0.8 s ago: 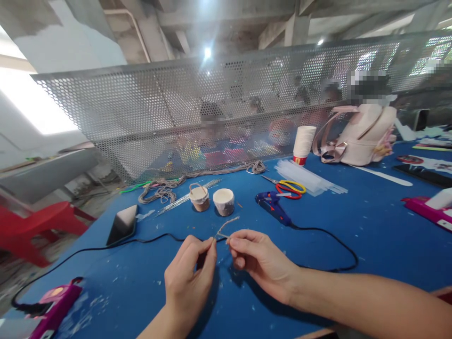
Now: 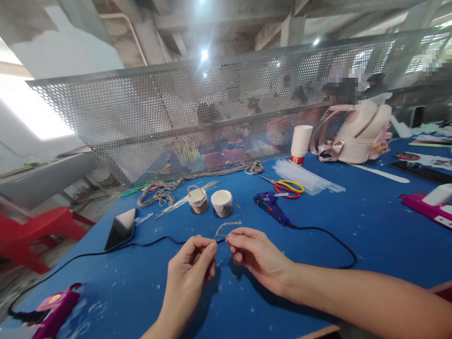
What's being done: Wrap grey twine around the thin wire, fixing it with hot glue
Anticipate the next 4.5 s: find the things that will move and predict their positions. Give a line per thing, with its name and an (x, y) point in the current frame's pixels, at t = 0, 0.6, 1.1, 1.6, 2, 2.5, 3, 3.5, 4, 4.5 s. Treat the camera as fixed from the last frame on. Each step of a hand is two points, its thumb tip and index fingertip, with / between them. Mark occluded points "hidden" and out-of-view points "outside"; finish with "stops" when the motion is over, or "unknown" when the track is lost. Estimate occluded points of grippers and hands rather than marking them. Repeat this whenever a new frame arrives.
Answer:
thin wire wrapped with grey twine: (218, 232) (222, 231) stops
left hand: (216, 243)/(214, 253) (221, 241)/(219, 253) (222, 241)/(222, 250) (221, 238)/(220, 256) (220, 239)/(219, 249) (222, 240)/(220, 250) (223, 240)/(222, 250) (226, 240)/(223, 253) (228, 243)/(224, 253) (225, 240)/(221, 248)

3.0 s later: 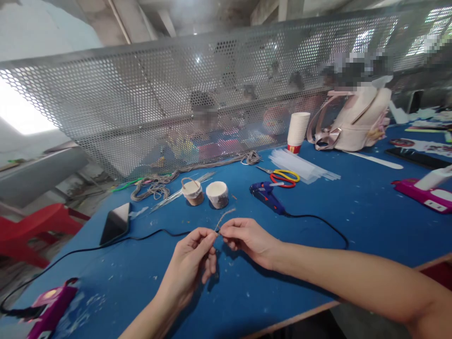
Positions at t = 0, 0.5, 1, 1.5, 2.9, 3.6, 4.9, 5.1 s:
blue hot glue gun: (268, 197) (268, 197) (268, 197) (268, 197) (268, 197) (263, 192) (248, 234) (249, 232)
right hand: (219, 234)/(222, 236) (220, 234)/(223, 237) (220, 236)/(225, 239) (219, 239)/(223, 238) (217, 272)/(208, 260) (263, 200)/(263, 200) (243, 245)/(256, 249) (243, 244)/(256, 248)

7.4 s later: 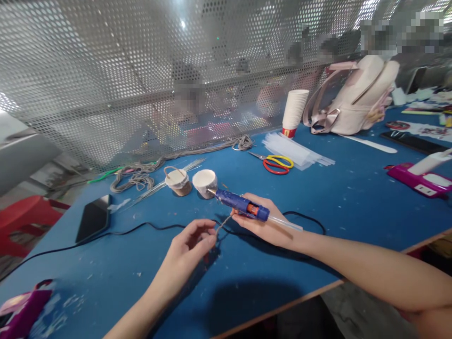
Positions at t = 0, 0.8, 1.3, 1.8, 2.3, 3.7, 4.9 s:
thin wire wrapped with grey twine: (222, 225) (221, 217) (206, 212) stops
blue hot glue gun: (242, 203) (244, 203) (241, 226) (239, 228) (239, 231) (237, 232) (240, 236)
left hand: (219, 237)/(218, 231) (216, 220)/(214, 229) (202, 216)/(203, 226) (202, 216)/(203, 225) (202, 217)/(204, 226) (202, 220)/(202, 228) (202, 222)/(200, 232)
right hand: (234, 217)/(236, 214) (238, 213)/(238, 210) (234, 237)/(244, 241) (232, 237)/(241, 242) (232, 239)/(244, 243) (235, 241)/(246, 244) (235, 245)/(245, 248)

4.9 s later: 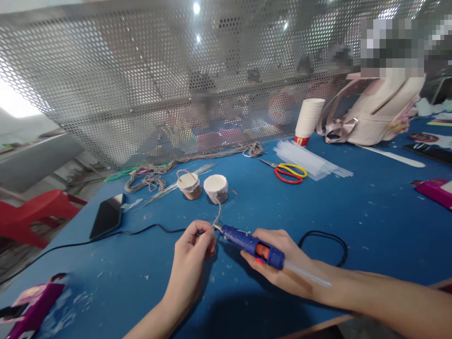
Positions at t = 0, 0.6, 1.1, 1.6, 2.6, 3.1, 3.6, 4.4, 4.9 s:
thin wire wrapped with grey twine: (217, 218) (217, 219) (217, 218) (217, 217) (207, 217) (210, 218) (219, 220) (221, 220) (224, 221)
blue hot glue gun: (253, 246) (251, 247) (253, 239) (255, 238) (256, 221) (262, 187) (266, 192) stops
left hand: (213, 228)/(211, 238) (214, 230)/(211, 242) (214, 230)/(211, 242) (214, 231)/(210, 243) (204, 226)/(201, 240) (207, 228)/(204, 242) (214, 235)/(213, 246) (214, 241)/(222, 241) (215, 238)/(222, 236)
right hand: (246, 255)/(257, 259) (246, 257)/(258, 261) (246, 250)/(258, 256) (248, 246)/(258, 252) (268, 224)/(260, 219) (265, 193)/(264, 197) (263, 226)/(265, 231) (222, 237)/(223, 238) (227, 230)/(231, 234)

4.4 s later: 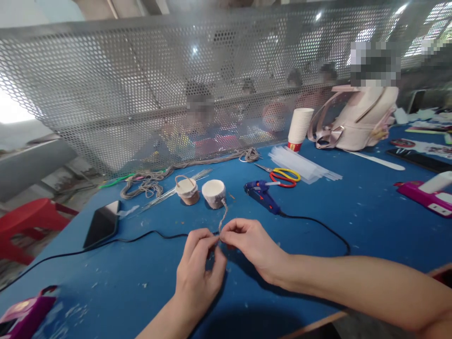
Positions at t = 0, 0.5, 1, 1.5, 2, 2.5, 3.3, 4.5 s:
left hand: (214, 245)/(223, 244) (216, 241)/(222, 239) (213, 241)/(218, 240) (217, 238)/(214, 238) (224, 237)/(218, 243) (225, 237)/(219, 243) (223, 233)/(220, 242) (221, 232)/(219, 241)
right hand: (222, 239)/(223, 241) (227, 232)/(231, 237) (231, 229)/(235, 233) (232, 229)/(234, 233) (227, 234)/(229, 237) (226, 234)/(227, 235) (227, 238)/(229, 239) (226, 238)/(228, 239)

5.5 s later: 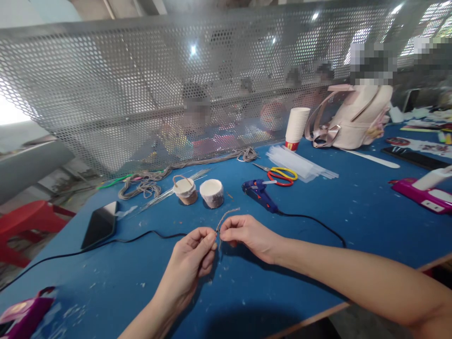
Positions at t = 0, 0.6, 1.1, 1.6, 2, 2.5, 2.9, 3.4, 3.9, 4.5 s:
thin wire wrapped with grey twine: (219, 225) (218, 225) (218, 225) (217, 224) (215, 220) (211, 220) (213, 220) (209, 219) (213, 218) (214, 218)
blue hot glue gun: (260, 195) (260, 195) (260, 195) (260, 195) (260, 195) (260, 195) (255, 189) (255, 216) (245, 240) (245, 243)
left hand: (218, 231)/(216, 242) (216, 232)/(215, 241) (220, 236)/(216, 238) (222, 236)/(214, 237) (212, 235)/(212, 234) (208, 226)/(208, 237) (209, 231)/(209, 240) (207, 232)/(206, 239) (209, 232)/(211, 239) (208, 233)/(210, 240)
right hand: (221, 239)/(224, 239) (220, 241)/(223, 241) (220, 239)/(222, 241) (219, 238)/(220, 241) (219, 240)/(220, 244) (268, 203)/(276, 202) (257, 197)/(258, 198) (252, 229)/(254, 230) (245, 252)/(252, 254) (249, 254)/(248, 253)

